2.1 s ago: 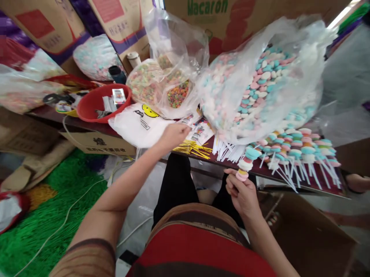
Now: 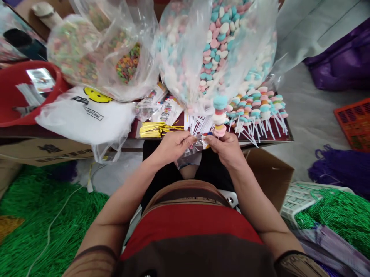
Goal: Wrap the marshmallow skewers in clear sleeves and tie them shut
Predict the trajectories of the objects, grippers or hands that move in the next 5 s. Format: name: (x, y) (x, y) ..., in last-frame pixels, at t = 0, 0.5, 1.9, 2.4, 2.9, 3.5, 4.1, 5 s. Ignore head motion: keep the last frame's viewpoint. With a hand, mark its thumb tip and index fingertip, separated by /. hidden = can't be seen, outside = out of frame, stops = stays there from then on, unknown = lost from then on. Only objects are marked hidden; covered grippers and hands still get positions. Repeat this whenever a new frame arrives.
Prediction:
marshmallow skewer with blue top: (220, 117) (222, 123) (213, 109) (196, 124) (204, 131) (215, 140) (210, 141) (204, 130)
clear printed sleeve: (194, 146) (192, 148) (195, 141) (195, 151) (181, 135) (187, 139) (191, 141) (193, 110)
left hand: (198, 138)/(186, 148) (194, 137)/(182, 149) (191, 135)/(191, 135) (197, 146)/(198, 147) (174, 130)/(176, 134) (181, 135)/(182, 136) (187, 134)/(187, 135) (229, 104)/(206, 81)
right hand: (203, 137)/(206, 138) (202, 134)/(204, 140) (207, 133)/(204, 135) (198, 147)/(201, 145) unknown

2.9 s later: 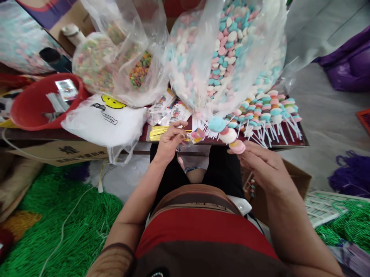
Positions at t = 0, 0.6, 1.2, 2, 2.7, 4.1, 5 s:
marshmallow skewer with blue top: (213, 135) (225, 144) (219, 145) (213, 135) (199, 102) (190, 111) (186, 112)
clear printed sleeve: (191, 138) (197, 143) (200, 144) (205, 116) (193, 88) (188, 108) (185, 110)
left hand: (184, 134)/(185, 138) (191, 139)/(191, 139) (196, 138)/(196, 139) (240, 110)/(217, 89) (218, 113)/(215, 100) (197, 110)/(202, 114) (191, 108)/(201, 109)

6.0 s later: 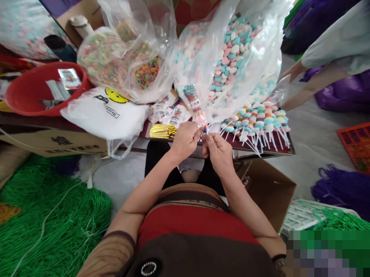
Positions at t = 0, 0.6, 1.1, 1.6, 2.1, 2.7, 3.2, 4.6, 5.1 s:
marshmallow skewer with blue top: (195, 105) (189, 108) (192, 118) (222, 148) (235, 143) (166, 114) (157, 113) hidden hidden
clear printed sleeve: (194, 103) (187, 104) (191, 116) (222, 148) (235, 143) (166, 112) (157, 112) hidden hidden
left hand: (206, 127)/(198, 137) (201, 117)/(205, 114) (199, 131)/(199, 140) (227, 156)/(216, 166) (223, 159)/(219, 171) (167, 127)/(171, 136) (162, 119)/(164, 128) unknown
right hand: (206, 134)/(201, 140) (200, 138)/(196, 145) (201, 144)/(202, 151) unknown

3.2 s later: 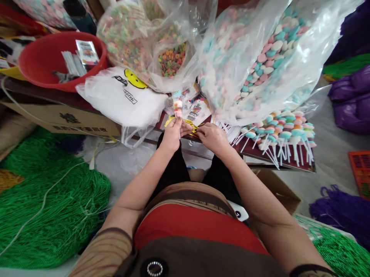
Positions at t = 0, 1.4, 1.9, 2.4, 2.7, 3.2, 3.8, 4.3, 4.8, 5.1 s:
marshmallow skewer with blue top: (178, 105) hidden hidden (211, 111) (224, 118) (230, 127) (222, 114) (225, 111) (226, 119) (215, 115)
clear printed sleeve: (178, 103) hidden hidden (213, 109) (226, 116) (232, 125) (224, 112) (227, 109) (226, 118) (216, 112)
gold twist tie: (195, 131) (199, 123) (202, 125) (205, 128) (211, 131) (214, 136) (210, 127) (213, 127) (227, 124) (213, 132)
right hand: (199, 131)/(197, 133) (203, 125)/(198, 124) (209, 128)/(204, 125) (208, 130)/(205, 130) (211, 130)/(216, 138) (216, 139)/(212, 135) (212, 129)/(211, 135) (213, 124)/(216, 133) (221, 122)/(225, 129) (221, 128)/(218, 134)

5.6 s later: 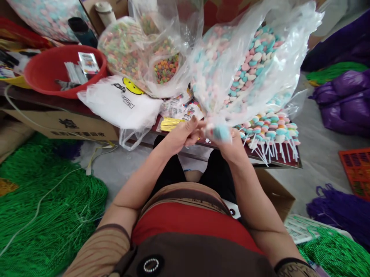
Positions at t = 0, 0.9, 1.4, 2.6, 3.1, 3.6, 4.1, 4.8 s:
marshmallow skewer with blue top: (217, 131) (264, 198) hidden hidden hidden hidden hidden hidden
clear printed sleeve: (219, 131) (264, 199) hidden hidden hidden hidden hidden hidden
gold twist tie: (205, 128) (263, 186) hidden hidden hidden hidden hidden hidden
marshmallow skewer with white top: hidden hidden hidden hidden (250, 122) (247, 117) (253, 107) (236, 111)
clear printed sleeve: hidden hidden hidden hidden (186, 106) (200, 96) (218, 129) (213, 132)
left hand: (196, 114)/(210, 139) (196, 133)/(198, 133) (180, 124)/(184, 122) (185, 115)/(187, 115) (185, 110)/(186, 109) (191, 99)/(194, 97) (207, 131)/(213, 124) (203, 129)/(196, 136)
right hand: (205, 131)/(206, 134) (266, 182)/(269, 188) (207, 137)/(200, 137) (244, 123)/(248, 129) (241, 125)/(247, 125) (246, 120)/(246, 122) (240, 123)/(235, 124) (224, 130)/(224, 136)

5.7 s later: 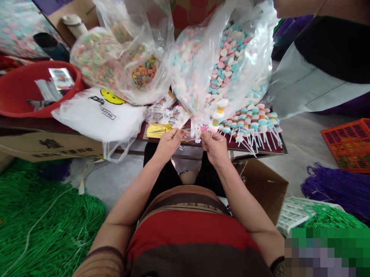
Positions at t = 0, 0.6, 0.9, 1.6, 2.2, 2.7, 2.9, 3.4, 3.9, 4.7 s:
marshmallow skewer with white top: (219, 114) (208, 131) (193, 137) (196, 135) (220, 133) (248, 125) (249, 123) (246, 121) (225, 127) (220, 136)
clear printed sleeve: (195, 135) (193, 141) (188, 145) (187, 140) (206, 126) (205, 111) (207, 109) (207, 114) (211, 132) (205, 139)
blue marshmallow piece: hidden hidden hidden hidden hidden hidden hidden (217, 88) (212, 116) (210, 125)
left hand: (184, 129)/(181, 139) (189, 136)/(191, 137) (187, 134)/(189, 122) (186, 129)/(185, 127) (208, 114)/(205, 113) (209, 95)/(207, 94) (212, 91)/(213, 89) (220, 89)/(219, 89) (211, 116)/(209, 116) (205, 125)/(211, 123)
right hand: (201, 131)/(204, 139) (194, 142)/(194, 142) (191, 145)/(196, 153) (208, 146)/(204, 145) (229, 142)/(220, 146) (250, 137)/(241, 140) (251, 135)/(244, 139) (248, 134)/(241, 135) (234, 140)/(226, 140) (233, 149)/(225, 146)

